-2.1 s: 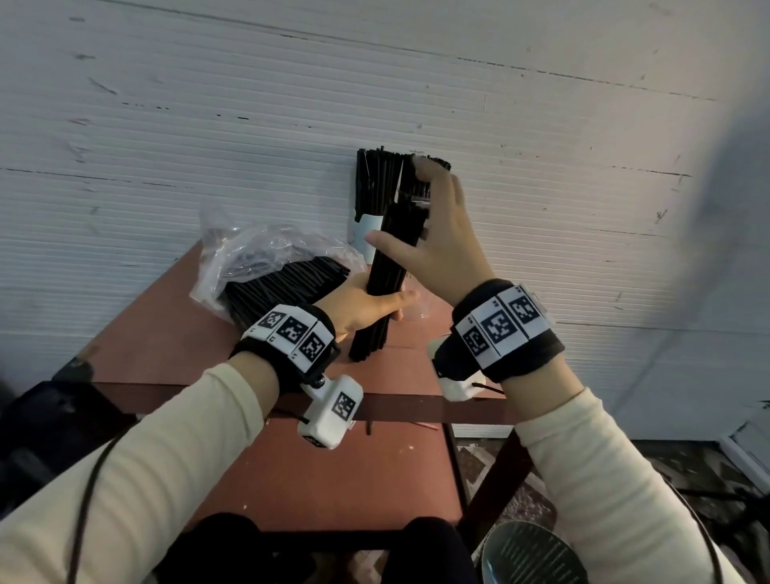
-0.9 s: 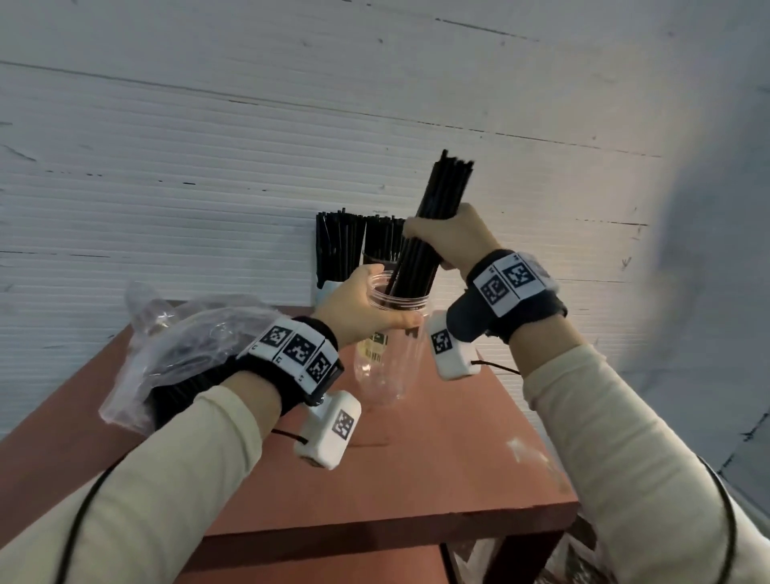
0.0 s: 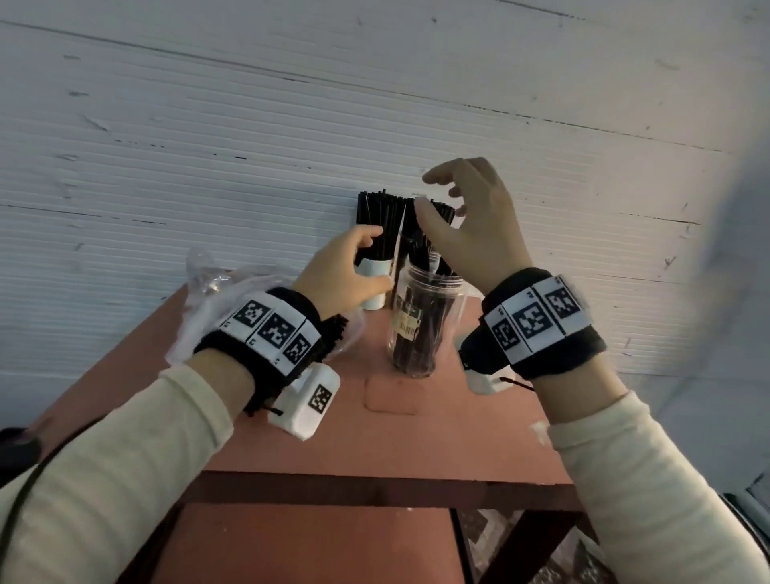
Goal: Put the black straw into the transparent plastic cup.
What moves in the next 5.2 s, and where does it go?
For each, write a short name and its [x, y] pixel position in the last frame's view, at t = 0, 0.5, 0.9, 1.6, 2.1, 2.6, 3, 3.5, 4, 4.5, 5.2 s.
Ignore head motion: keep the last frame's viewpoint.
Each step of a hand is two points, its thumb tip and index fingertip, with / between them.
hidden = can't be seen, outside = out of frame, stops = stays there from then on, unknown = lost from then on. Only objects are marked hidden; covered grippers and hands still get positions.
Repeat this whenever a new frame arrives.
bundle of black straws: hidden hidden [282, 320] [285, 323] [332, 340] [406, 310] [396, 346] [381, 346] [369, 325] [459, 268] [468, 222]
clear plastic bag of straws: [247, 301] [259, 319] [253, 312] [256, 309] [249, 317] stops
left hand: [391, 280]/[380, 229] [234, 318]/[274, 301] [226, 286]/[264, 259] [240, 297]/[276, 267] [312, 373]/[341, 311] [415, 317]/[403, 319] [439, 354]/[423, 339] [416, 370]/[406, 355] [406, 345]/[399, 361] [452, 341]/[423, 279] [443, 306]/[414, 254]
right hand: [418, 197]/[422, 184] [266, 346]/[281, 349] [260, 348]/[259, 314] [290, 340]/[270, 327] [345, 362]/[317, 347] [422, 252]/[404, 235] [404, 263]/[377, 253] [365, 284]/[365, 257] [354, 316]/[402, 232] [424, 250]/[434, 259] [442, 206]/[468, 208]

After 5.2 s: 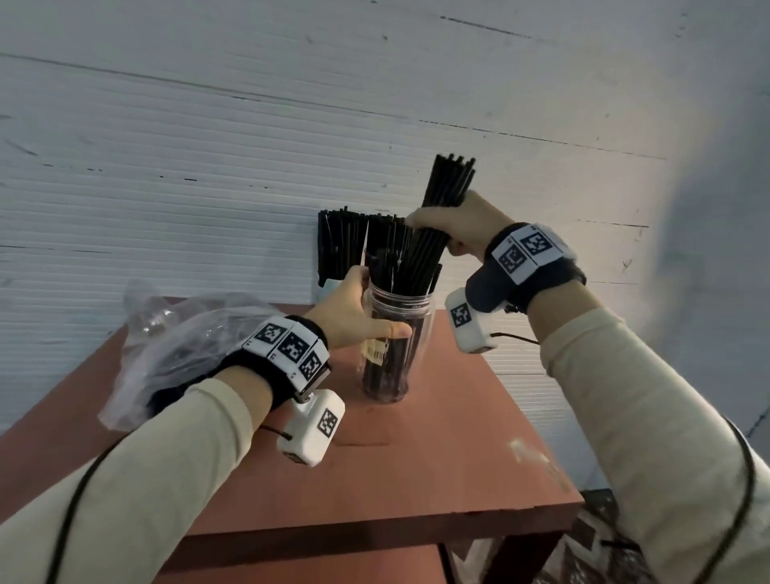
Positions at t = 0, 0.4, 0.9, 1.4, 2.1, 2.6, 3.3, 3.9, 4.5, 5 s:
bundle of black straws: [427, 241] [395, 308] [395, 308] hidden hidden hidden hidden hidden hidden hidden
bundle of black straws: hidden hidden hidden hidden hidden [229, 367] [256, 354] [326, 367] [381, 336] [357, 355]
clear plastic bag of straws: [190, 352] [190, 352] [190, 352] [190, 352] [213, 345] [216, 346] [216, 347] [194, 356] stops
left hand: [409, 327]/[377, 273] [408, 329]/[375, 274] [410, 327]/[381, 274] [300, 293]/[318, 279] [169, 327]/[221, 304] [177, 337]/[229, 306] [183, 335]/[227, 302] [314, 412]/[331, 336] [421, 343]/[407, 341] [397, 368]/[395, 343]
right hand: [401, 224]/[427, 226] [387, 231]/[408, 208] [373, 250]/[361, 219] [329, 257]/[326, 252] [217, 375]/[249, 339] [232, 376]/[226, 352] [251, 371]/[227, 353] [337, 391]/[296, 372] [379, 270]/[380, 220] [336, 305]/[339, 274]

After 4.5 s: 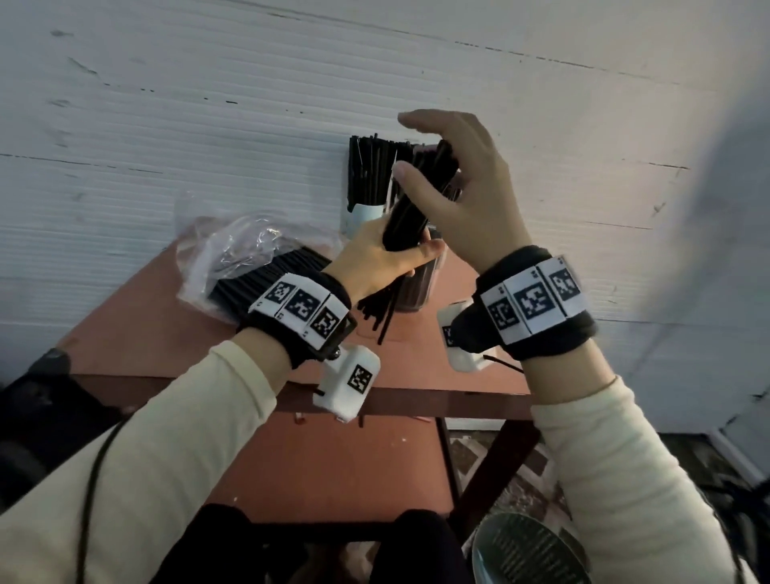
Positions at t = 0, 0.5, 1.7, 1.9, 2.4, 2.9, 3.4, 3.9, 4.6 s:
bundle of black straws: [403, 235] [382, 259] [356, 253] [373, 253] [491, 106] [473, 93] [440, 144] [418, 183] [418, 183]
left hand: [438, 244]/[426, 245] [416, 268]/[415, 247] [398, 268]/[394, 275] [406, 293]/[392, 299] [435, 241]/[386, 168] [425, 245]/[414, 192] stops
right hand: [405, 162]/[408, 118] [366, 198]/[370, 175] [340, 231]/[393, 154] [335, 276]/[339, 246] [455, 118]/[467, 119] [454, 95]/[463, 94] [419, 153]/[430, 163] [414, 118]/[447, 54] [401, 145]/[392, 113]

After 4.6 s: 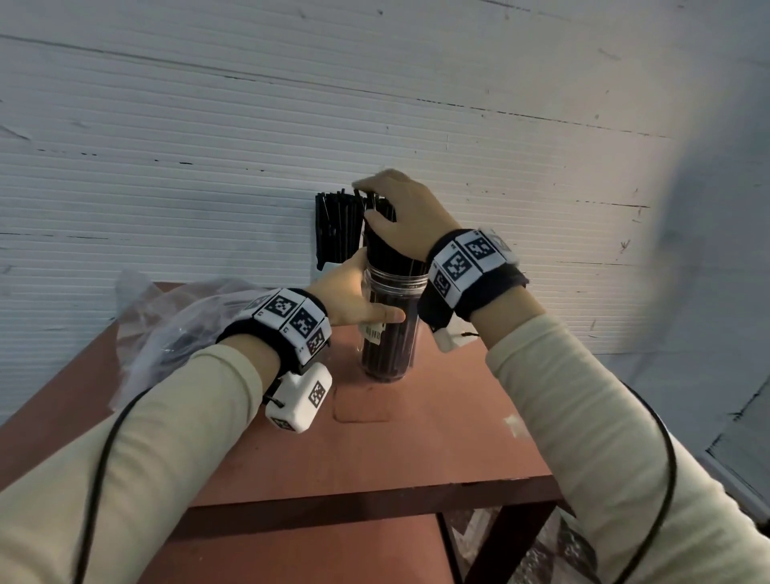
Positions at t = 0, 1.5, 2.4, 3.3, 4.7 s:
bundle of black straws: hidden hidden [235, 352] [265, 347] [342, 351]
clear plastic bag of straws: [186, 328] [230, 345] [220, 333] [211, 341] [189, 341]
left hand: [401, 314]/[383, 250] [229, 323]/[258, 304] [177, 319]/[228, 286] [215, 342]/[234, 282] [386, 379]/[377, 367]
right hand: [370, 209]/[358, 177] [272, 350]/[279, 356] [239, 377]/[212, 360] [289, 376]/[259, 366] [313, 303]/[302, 296]

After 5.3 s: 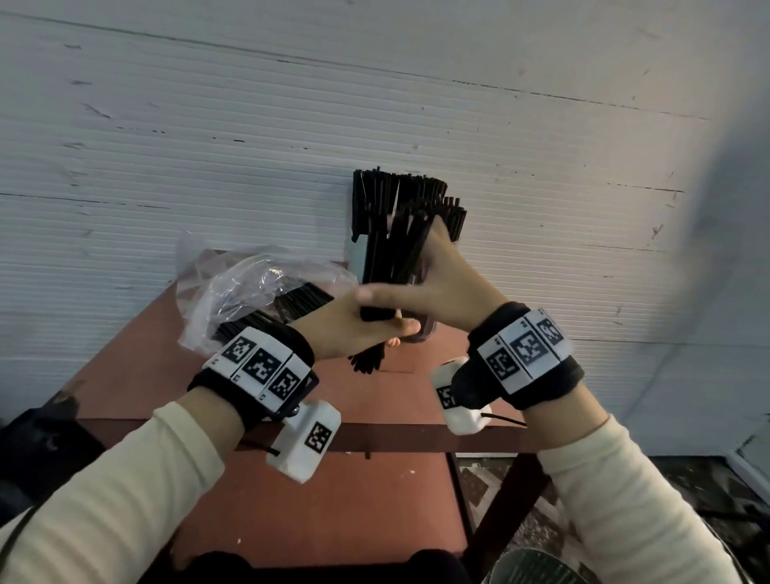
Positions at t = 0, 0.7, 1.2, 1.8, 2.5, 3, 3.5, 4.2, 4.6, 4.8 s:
bundle of black straws: [385, 289] [495, 155] [456, 169] [430, 221] [430, 221] hidden hidden hidden hidden hidden
bundle of black straws: hidden hidden hidden hidden hidden hidden [304, 303] [287, 287] [290, 292] [291, 294]
clear plastic bag of straws: [259, 295] [259, 295] [259, 295] [259, 295] [259, 295] [259, 295] [278, 288] [256, 274] stops
left hand: [420, 320]/[408, 330] [447, 271]/[416, 208] [438, 272]/[422, 222] [440, 270]/[423, 217] [439, 272]/[421, 226] [429, 281]/[388, 229] [287, 263]/[298, 251] [221, 256]/[272, 231] [231, 262]/[283, 236] [229, 263]/[279, 236]
right hand: [356, 287]/[379, 235] [472, 138]/[478, 143] [430, 165]/[440, 173] [429, 154]/[444, 110] [422, 194]/[413, 186] [417, 198]/[419, 165] [340, 286]/[337, 283] [275, 306]/[292, 281] [283, 311]/[287, 294] [287, 312]/[278, 295]

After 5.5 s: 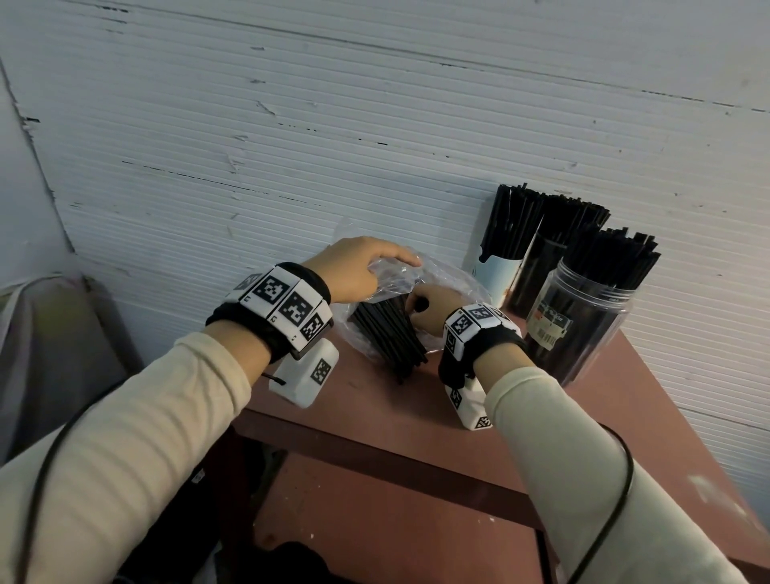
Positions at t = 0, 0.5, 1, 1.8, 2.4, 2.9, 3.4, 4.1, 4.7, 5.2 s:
bundle of black straws: [415, 305] [412, 307] [447, 318] [600, 318] [571, 366] [605, 339] outside [677, 186] [666, 177] [633, 243]
left hand: [363, 278]/[420, 260] [364, 277]/[418, 252] [401, 287]/[433, 257] [635, 331]/[609, 341] [605, 382]/[590, 363] [627, 382]/[604, 385] [665, 313]/[576, 204] [614, 315]/[588, 260] [625, 274]/[590, 258] [624, 312]/[590, 255]
right hand: [416, 315]/[408, 313] [409, 321]/[406, 307] [465, 345]/[442, 327] [687, 228]/[678, 173] [571, 299]/[564, 281] [566, 343]/[579, 288] [757, 151]/[754, 167] [651, 150]/[652, 164] [641, 150]/[651, 167] [599, 214]/[622, 228]

